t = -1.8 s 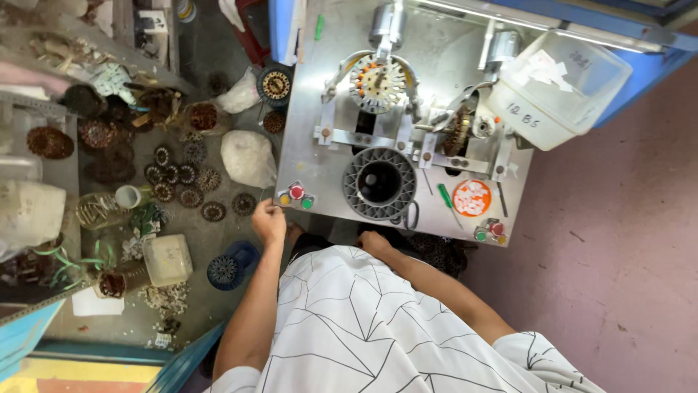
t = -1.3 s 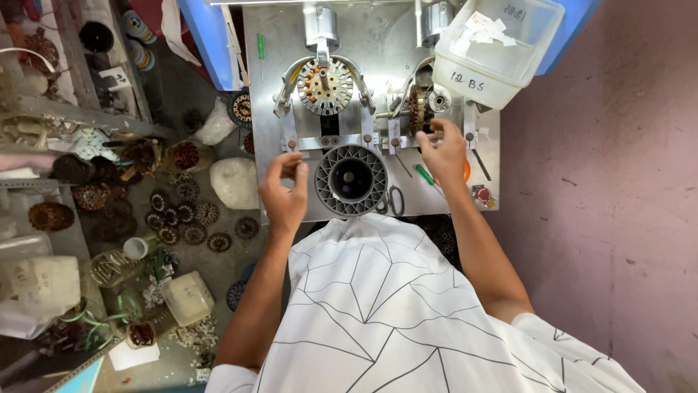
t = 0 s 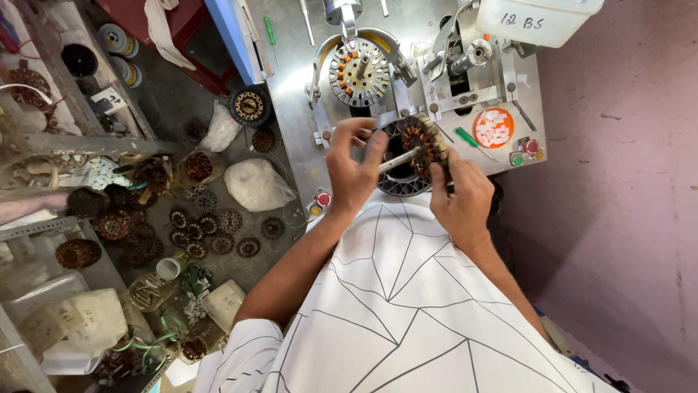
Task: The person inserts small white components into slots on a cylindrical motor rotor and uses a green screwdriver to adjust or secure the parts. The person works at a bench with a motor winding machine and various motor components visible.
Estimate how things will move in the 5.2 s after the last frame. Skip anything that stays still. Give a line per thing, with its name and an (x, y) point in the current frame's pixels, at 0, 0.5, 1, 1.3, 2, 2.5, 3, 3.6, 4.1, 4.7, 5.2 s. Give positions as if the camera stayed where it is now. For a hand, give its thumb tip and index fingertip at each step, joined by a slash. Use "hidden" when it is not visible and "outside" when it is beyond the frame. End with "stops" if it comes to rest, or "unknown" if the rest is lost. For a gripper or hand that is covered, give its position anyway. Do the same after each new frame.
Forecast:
copper-wound motor rotor with shaft: (422, 150) (397, 163) (397, 170) (397, 170) (397, 170) (397, 170) (389, 159) (401, 154) (411, 162) (410, 169) (410, 175)
green-handled screwdriver: (471, 141) (471, 141) (471, 141) (471, 141) (471, 141) (463, 137) (462, 131) (471, 151) (467, 173) (468, 155) (467, 134)
left hand: (380, 136)/(370, 121) (324, 90)/(336, 101) (327, 97)/(340, 108) (324, 92)/(338, 105) (321, 84)/(338, 100) (392, 148)/(372, 115) (416, 186)/(386, 119) (418, 177)/(404, 110) (405, 161)/(417, 127) (414, 161)/(423, 134) (414, 164)/(423, 141)
right hand: (434, 164)/(447, 146) (406, 185)/(419, 156) (421, 177)/(429, 156) (431, 174)/(438, 154) (435, 171)/(440, 154) (458, 144)/(459, 139) (458, 129)/(465, 123) (452, 154)/(502, 131) (445, 169)/(486, 169) (449, 155)/(484, 152) (446, 143)/(478, 129)

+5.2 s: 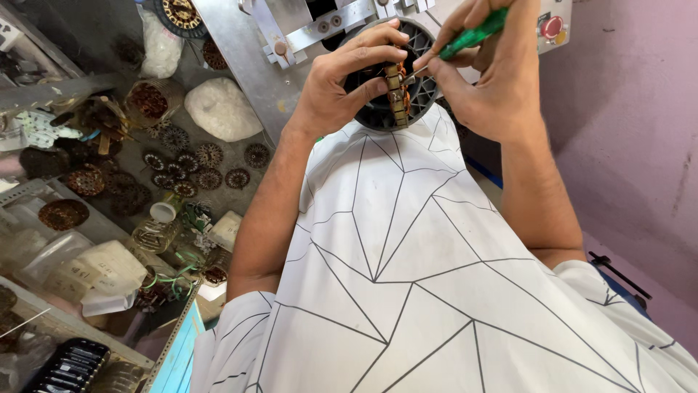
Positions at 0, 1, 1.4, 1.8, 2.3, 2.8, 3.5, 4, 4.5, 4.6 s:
copper-wound motor rotor with shaft: (397, 90) (380, 81) (374, 92) (365, 82) (361, 72) (361, 72) (386, 98) (389, 107) (397, 111) (398, 109)
green-handled screwdriver: (464, 43) (521, 8) (511, 38) (493, 95) (513, 130) (408, 166) (395, 120) (384, 110) (398, 82) (404, 78)
small white insulating insert: hidden hidden hidden (436, 95) (434, 116) (370, 154) (358, 94) (355, 84) (357, 90) (361, 93)
left hand: (394, 91)/(402, 57) (369, 82)/(388, 57) (368, 114)/(384, 79) (439, 125)/(430, 96) (431, 125)/(427, 116) (359, 154)/(361, 153) (338, 101)/(348, 60) (344, 89)/(346, 55) (340, 94)/(345, 61) (340, 98)/(344, 60)
right hand: (435, 56)/(480, 32) (510, 16)/(513, 1) (514, 10)/(519, 2) (445, 93)/(457, 75) (450, 113)/(449, 111) (385, 142)/(380, 139) (367, 98)/(367, 90) (364, 91)/(359, 82) (366, 98)/(364, 81) (367, 97)/(364, 79)

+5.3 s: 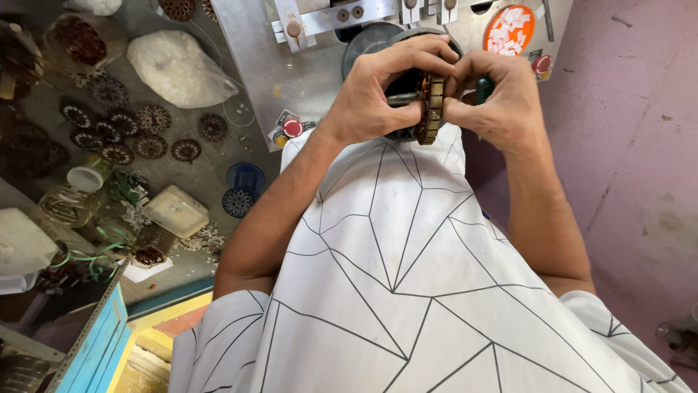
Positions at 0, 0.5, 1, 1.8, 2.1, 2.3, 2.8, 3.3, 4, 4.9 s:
copper-wound motor rotor with shaft: (432, 104) (419, 92) (410, 85) (419, 98) (421, 101) (427, 98) (432, 104) (440, 100) (450, 104) (515, 147)
green-handled screwdriver: (483, 90) (536, 84) (522, 131) (502, 147) (491, 120) (538, 127) (528, 80) (590, 90) (526, 28) (540, 160)
left hand: (418, 106)/(444, 74) (440, 143)/(461, 38) (422, 106)/(461, 56) (433, 113)/(456, 77) (435, 114)/(457, 79) (438, 105)/(462, 72) (437, 108)/(454, 80) (435, 102)/(456, 73) (428, 94)/(454, 64) (483, 133)/(491, 121)
right hand: (446, 104)/(453, 90) (542, 82)/(569, 65) (478, 117)/(560, 123) (476, 131)/(521, 160) (468, 118)/(509, 137) (501, 110)/(564, 122) (488, 84)/(549, 73) (552, 73)/(590, 73) (513, 35)/(523, 28) (496, 127)/(515, 132)

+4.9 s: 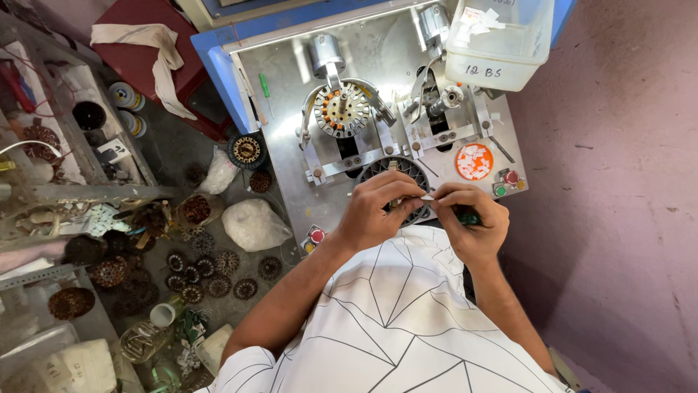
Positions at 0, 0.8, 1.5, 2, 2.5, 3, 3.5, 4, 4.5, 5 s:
green-handled screwdriver: (468, 218) (452, 229) (440, 244) (440, 245) (441, 227) (445, 226) (455, 208) (458, 210) (468, 207) (467, 210)
small white insulating insert: (426, 198) (416, 226) (404, 261) (405, 264) (403, 233) (402, 223) (424, 196) (432, 193) hidden hidden
left hand: (420, 202)/(420, 192) (409, 233)/(406, 224) (393, 264)/(398, 250) (393, 267)/(403, 253) (398, 235)/(401, 229) (394, 225)/(390, 212) (386, 231)/(392, 230) (361, 157)/(346, 121) (336, 145)/(341, 120) (331, 142)/(339, 114)
right hand: (433, 201)/(443, 200) (417, 232)/(420, 225) (411, 267)/(411, 259) (413, 267)/(414, 257) (406, 232)/(408, 223) (407, 230)/(407, 214) (422, 206)/(427, 191) (430, 195)/(434, 191) (442, 190)/(446, 188) (441, 193)/(445, 190)

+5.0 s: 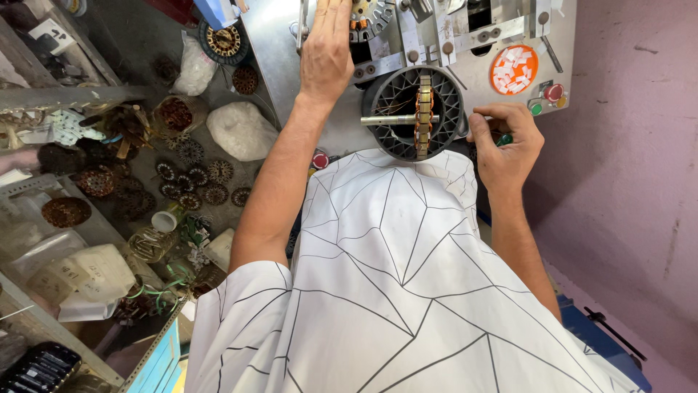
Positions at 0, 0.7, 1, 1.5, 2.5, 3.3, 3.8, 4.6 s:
green-handled screwdriver: (503, 139) (502, 135) (511, 138) (504, 42) hidden (547, 140) (528, 154) (528, 177)
left hand: (334, 37)/outside (365, 26)/outside (339, 121)/(340, 110) (383, 21)/outside outside (335, 159)/(334, 143) (358, 167)/(361, 151) (380, 154)/(374, 138)
right hand: (474, 114)/(480, 112) (471, 118)/(478, 115) (479, 114)/(486, 111) (464, 21)/(471, 10) outside (528, 125)/(533, 121) (517, 148)/(523, 139) (519, 169)/(525, 164)

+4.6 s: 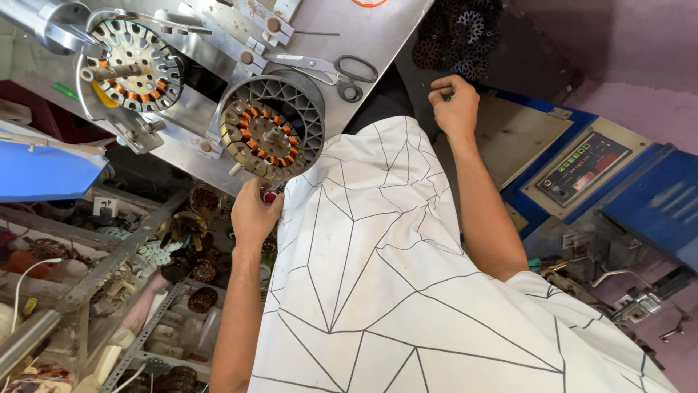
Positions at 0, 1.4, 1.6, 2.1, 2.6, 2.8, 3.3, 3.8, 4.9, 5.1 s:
left hand: (281, 195)/(267, 186) (191, 195)/(161, 180) (163, 179)/(135, 173) (143, 121)/(129, 143) (144, 108)/(149, 146) (147, 110)/(155, 148) (143, 113)/(154, 152) (154, 135)/(161, 163) (152, 184)/(160, 210) (171, 189)/(177, 216)
right hand: (432, 95)/(434, 84) (319, 36)/(319, 22) (326, 12)/outside outside outside outside outside outside outside outside

